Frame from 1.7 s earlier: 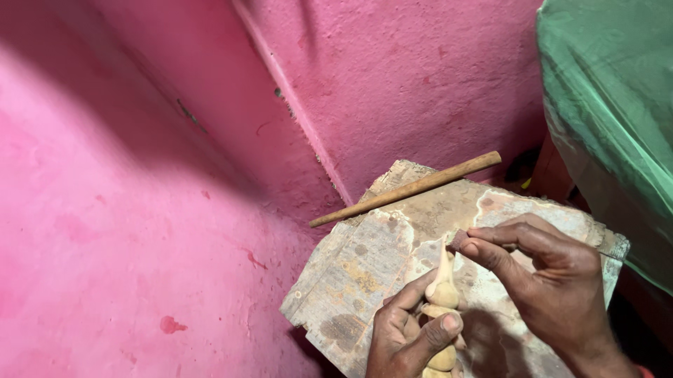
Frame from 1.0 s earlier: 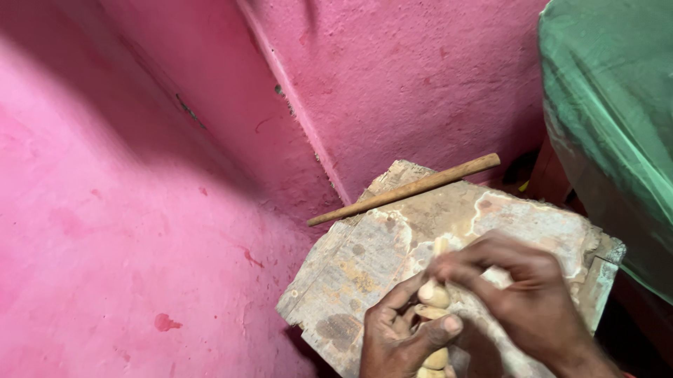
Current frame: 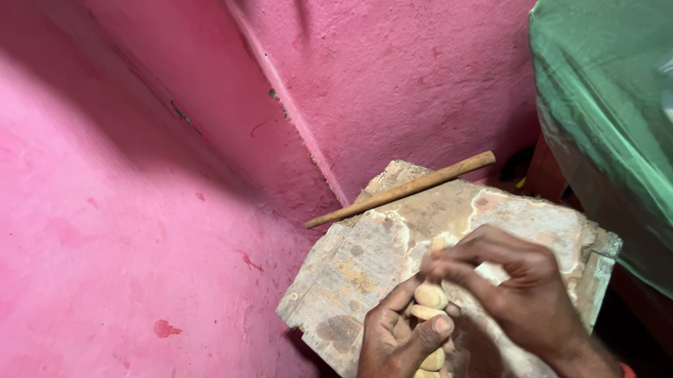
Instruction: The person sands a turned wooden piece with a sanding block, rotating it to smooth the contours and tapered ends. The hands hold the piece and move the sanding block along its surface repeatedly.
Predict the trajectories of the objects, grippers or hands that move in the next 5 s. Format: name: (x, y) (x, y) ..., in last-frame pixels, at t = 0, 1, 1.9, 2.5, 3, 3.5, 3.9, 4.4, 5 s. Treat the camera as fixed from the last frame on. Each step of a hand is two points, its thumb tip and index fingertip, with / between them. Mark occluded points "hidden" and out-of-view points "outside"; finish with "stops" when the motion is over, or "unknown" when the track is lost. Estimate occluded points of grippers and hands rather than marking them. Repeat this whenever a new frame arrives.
small brown sanding block: (430, 264) (447, 245) (450, 242) (454, 239) (432, 259) (420, 270) (431, 260) (423, 268) (419, 270)
left hand: (446, 322)/(443, 273) (449, 322)/(442, 271) (443, 321)/(441, 273) (443, 317)/(443, 269) (452, 325)/(438, 279) (451, 320)/(438, 281) (441, 317)/(432, 273) (436, 308)/(436, 272) (441, 313)/(440, 273)
right hand: (450, 266)/(444, 254) (449, 265)/(443, 254) (453, 259)/(446, 248) (456, 255)/(451, 243) (442, 267)/(435, 255) (442, 271)/(436, 259) (453, 268)/(445, 253) (447, 269)/(438, 258) (447, 272)/(438, 260)

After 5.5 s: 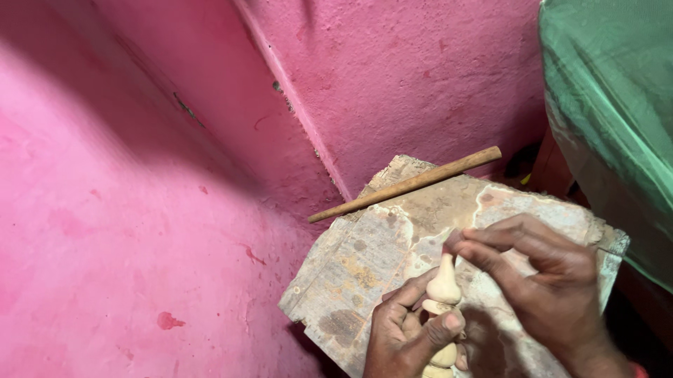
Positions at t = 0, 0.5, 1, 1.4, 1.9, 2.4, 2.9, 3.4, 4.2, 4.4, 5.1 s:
small brown sanding block: (453, 242) (445, 247) (425, 263) (441, 246) (429, 261) (445, 245) (443, 248) (429, 259) (446, 247) (450, 239) (451, 238)
left hand: (449, 321)/(445, 270) (437, 308)/(439, 265) (444, 309)/(446, 270) (441, 310)/(436, 266) (449, 310)/(441, 262) (451, 317)/(432, 268) (448, 318)/(438, 271) (435, 301)/(437, 263) (441, 307)/(443, 266) (437, 307)/(441, 265) (443, 312)/(443, 267)
right hand: (455, 259)/(447, 243) (454, 260)/(448, 246) (449, 268)/(442, 257) (457, 261)/(451, 248) (453, 266)/(446, 252) (450, 267)/(443, 253) (451, 259)/(447, 246) stops

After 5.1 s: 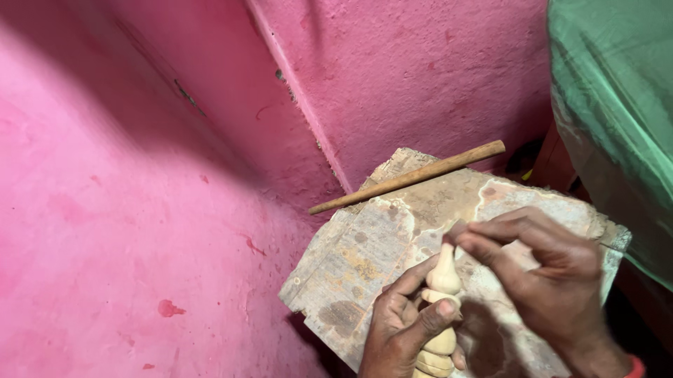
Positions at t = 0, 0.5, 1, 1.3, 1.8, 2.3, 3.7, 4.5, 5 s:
small brown sanding block: (456, 232) (447, 239) (432, 255) (433, 253) (461, 228) (446, 238) (435, 254) (457, 232) (437, 254)
left hand: (447, 305)/(447, 261) (441, 298)/(445, 259) (450, 304)/(447, 261) (442, 299)/(446, 258) (448, 305)/(443, 260) (443, 300)/(446, 258) (450, 303)/(447, 259) (442, 300)/(444, 263) (438, 295)/(437, 271)

